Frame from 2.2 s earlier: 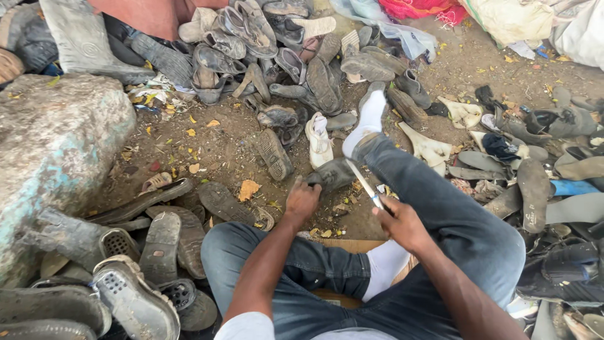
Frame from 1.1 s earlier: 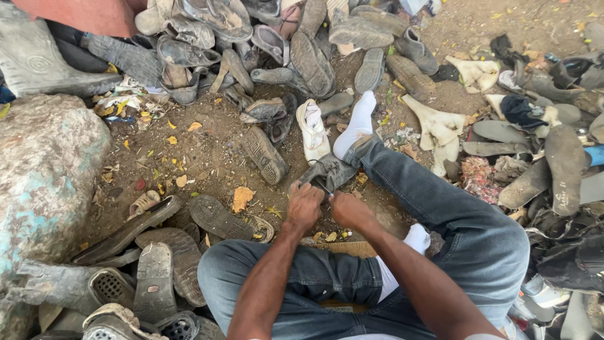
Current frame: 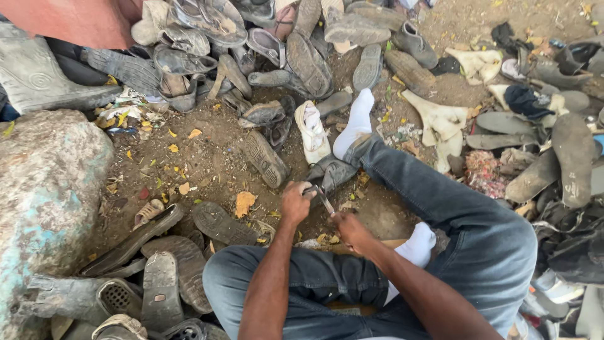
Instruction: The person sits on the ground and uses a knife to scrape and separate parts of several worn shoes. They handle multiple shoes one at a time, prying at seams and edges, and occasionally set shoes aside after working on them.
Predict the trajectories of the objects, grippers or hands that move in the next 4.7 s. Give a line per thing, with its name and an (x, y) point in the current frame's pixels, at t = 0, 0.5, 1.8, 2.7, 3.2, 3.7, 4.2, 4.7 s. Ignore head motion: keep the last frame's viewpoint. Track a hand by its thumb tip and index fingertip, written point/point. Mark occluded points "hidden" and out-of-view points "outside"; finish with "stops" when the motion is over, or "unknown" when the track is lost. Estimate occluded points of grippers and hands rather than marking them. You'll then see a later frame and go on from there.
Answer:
knife with blue handle: (327, 205) (320, 217) (324, 253) (349, 245) (361, 226) (366, 207) (351, 191) (344, 201)
dusty black shoe (sole part): (327, 176) (329, 180) (344, 193) (345, 189) (327, 184) (308, 175) (299, 173) (300, 176)
white sneaker: (312, 132) (312, 132) (312, 132) (312, 132) (312, 132) (289, 136) stops
left hand: (314, 194)/(311, 188) (317, 198)/(314, 190) (340, 191)/(338, 185) (336, 207)/(332, 205) (343, 208)/(342, 209) (352, 183)/(345, 178) (344, 167)/(334, 166) (335, 171)/(334, 168)
right hand: (332, 211)/(330, 223) (320, 221)/(316, 227) (329, 225)/(325, 233) (352, 254)/(344, 261) (360, 233)/(357, 243) (367, 211)/(372, 212) (348, 195)/(351, 198) (342, 202)/(342, 204)

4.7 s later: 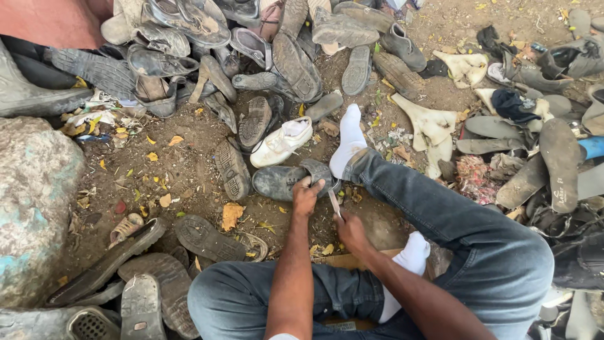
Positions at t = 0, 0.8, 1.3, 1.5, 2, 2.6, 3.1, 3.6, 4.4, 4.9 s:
knife with blue handle: (336, 207) (317, 235) (339, 215) (340, 211) (333, 200) (322, 241) (322, 236) (337, 211) (333, 233) (330, 238)
dusty black shoe (sole part): (291, 182) (296, 183) (296, 186) (321, 200) (320, 202) (320, 201) (323, 200) (325, 190) (333, 197) (337, 198)
left hand: (327, 177)/(325, 173) (299, 164)/(300, 162) (308, 191)/(313, 189) (335, 191)/(326, 182) (329, 191)/(324, 187) (310, 181)/(303, 174) (318, 203)/(299, 184) (318, 175)/(302, 177) (306, 177)/(303, 186) (301, 180)/(309, 183)
right hand: (334, 208)/(334, 210) (318, 240)/(318, 239) (339, 226)/(342, 225) (340, 219)/(339, 220) (323, 198)/(326, 197) (326, 253)/(326, 248) (320, 239)/(322, 232) (329, 210)/(331, 215) (326, 237)/(333, 237) (326, 239)/(330, 230)

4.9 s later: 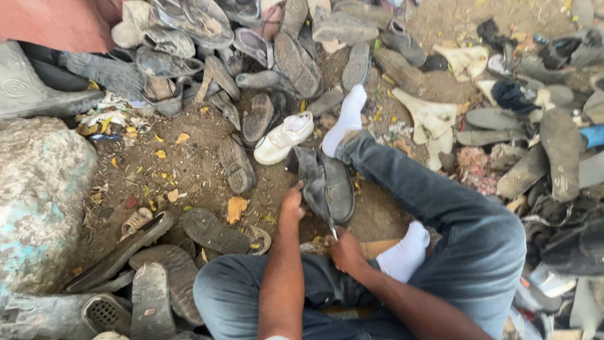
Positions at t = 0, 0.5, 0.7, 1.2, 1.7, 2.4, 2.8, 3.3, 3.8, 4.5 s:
knife with blue handle: (333, 231) (322, 227) (320, 208) (317, 162) hidden hidden hidden (352, 212) (344, 211) hidden
black shoe upper: (310, 179) (297, 181) (301, 190) (297, 196) (296, 201) (291, 206) (274, 211) (334, 145) (310, 185) (282, 173)
left hand: (305, 175)/(312, 178) (327, 163)/(316, 149) (323, 169)/(314, 161) (318, 170)/(314, 168) (317, 169)/(313, 168) (299, 176)/(294, 173) (270, 181)/(266, 184) (319, 128)/(316, 125) (333, 177)/(307, 153) (310, 143)/(296, 145)
right hand: (329, 232)/(333, 224) (336, 244)/(331, 231) (355, 219)/(355, 208) (328, 175)/(324, 158) (326, 185)/(327, 186) (345, 238)/(343, 229) (364, 254)/(366, 251) (357, 222)/(354, 217) (340, 214)/(340, 202) (333, 223)/(335, 218)

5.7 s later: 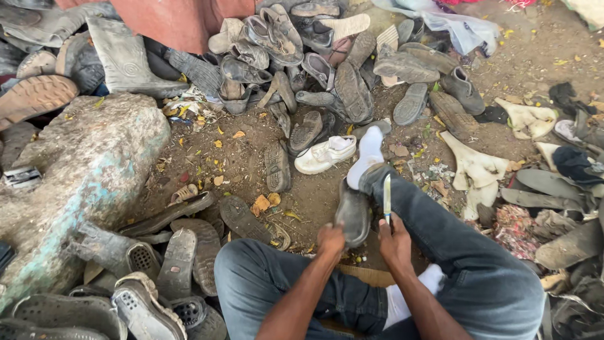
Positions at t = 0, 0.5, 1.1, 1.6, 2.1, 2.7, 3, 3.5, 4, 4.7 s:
knife with blue handle: (387, 201) (374, 210) (371, 211) (374, 211) (363, 215) (353, 219) (353, 219) (339, 211) (340, 215) (343, 227)
dusty black shoe (sole part): (353, 213) (157, 242) hidden hidden hidden hidden hidden hidden hidden hidden
small grey-brown lace-up shoe: (277, 166) (277, 166) (282, 171) (319, 201) (320, 200) (337, 191) stops
left hand: (342, 216)/(341, 223) (236, 269)/(222, 250) (290, 175)/(278, 183) (300, 203)/(285, 202) (309, 214)/(301, 212) (331, 209)/(324, 210) (336, 212)/(329, 206) (334, 218)/(331, 213) (331, 220)/(332, 215) (332, 214)/(329, 211)
right hand: (382, 222)/(384, 212) (371, 231)/(373, 222) (371, 232)/(372, 226) (371, 229)/(375, 218) (364, 235)/(370, 220) (359, 240)/(362, 226) (361, 236)/(361, 222) (352, 235)/(349, 218) (353, 245)/(353, 224) (347, 234)/(343, 229)

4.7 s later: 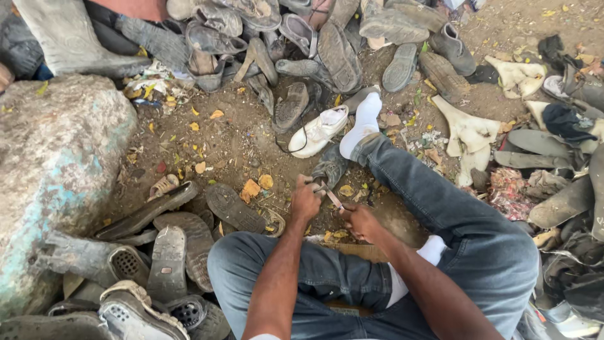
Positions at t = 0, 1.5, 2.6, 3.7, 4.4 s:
knife with blue handle: (336, 202) (350, 220) (349, 218) (362, 197) (353, 197)
small grey-brown lace-up shoe: (328, 169) (338, 173) (351, 180) (328, 185) (326, 184)
left hand: (324, 191)/(320, 187) (358, 190)/(345, 189) (365, 164)/(364, 167) (357, 183)/(350, 175) (355, 174)/(348, 170)
right hand: (340, 209)/(335, 204) (350, 229)/(348, 228) (345, 217)/(343, 219) (362, 205)/(362, 203) (351, 202)/(351, 204)

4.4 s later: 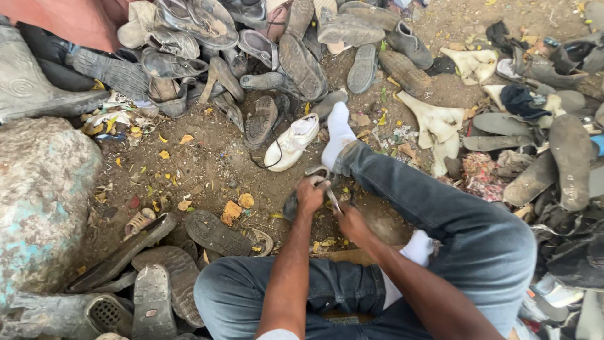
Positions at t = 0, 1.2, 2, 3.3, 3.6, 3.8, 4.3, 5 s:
knife with blue handle: (334, 201) (322, 227) (343, 212) (321, 275) (336, 273) (338, 276) (359, 230) (338, 232)
small grey-brown lace-up shoe: (306, 192) (305, 192) (311, 191) (331, 201) (348, 190) (345, 188) (321, 192) (326, 200)
left hand: (333, 178)/(326, 174) (332, 181)/(323, 174) (324, 179)/(310, 183) (329, 181)/(324, 194) (347, 183)/(330, 178) (375, 190)/(339, 168) (324, 209)/(298, 181) (320, 203)/(320, 197)
right hand: (333, 207)/(334, 208) (323, 239)/(324, 236) (345, 227)/(348, 228) (319, 276)/(319, 271) (333, 280)/(331, 276) (330, 282)/(326, 276) (370, 255)/(370, 245) (337, 249)/(340, 246)

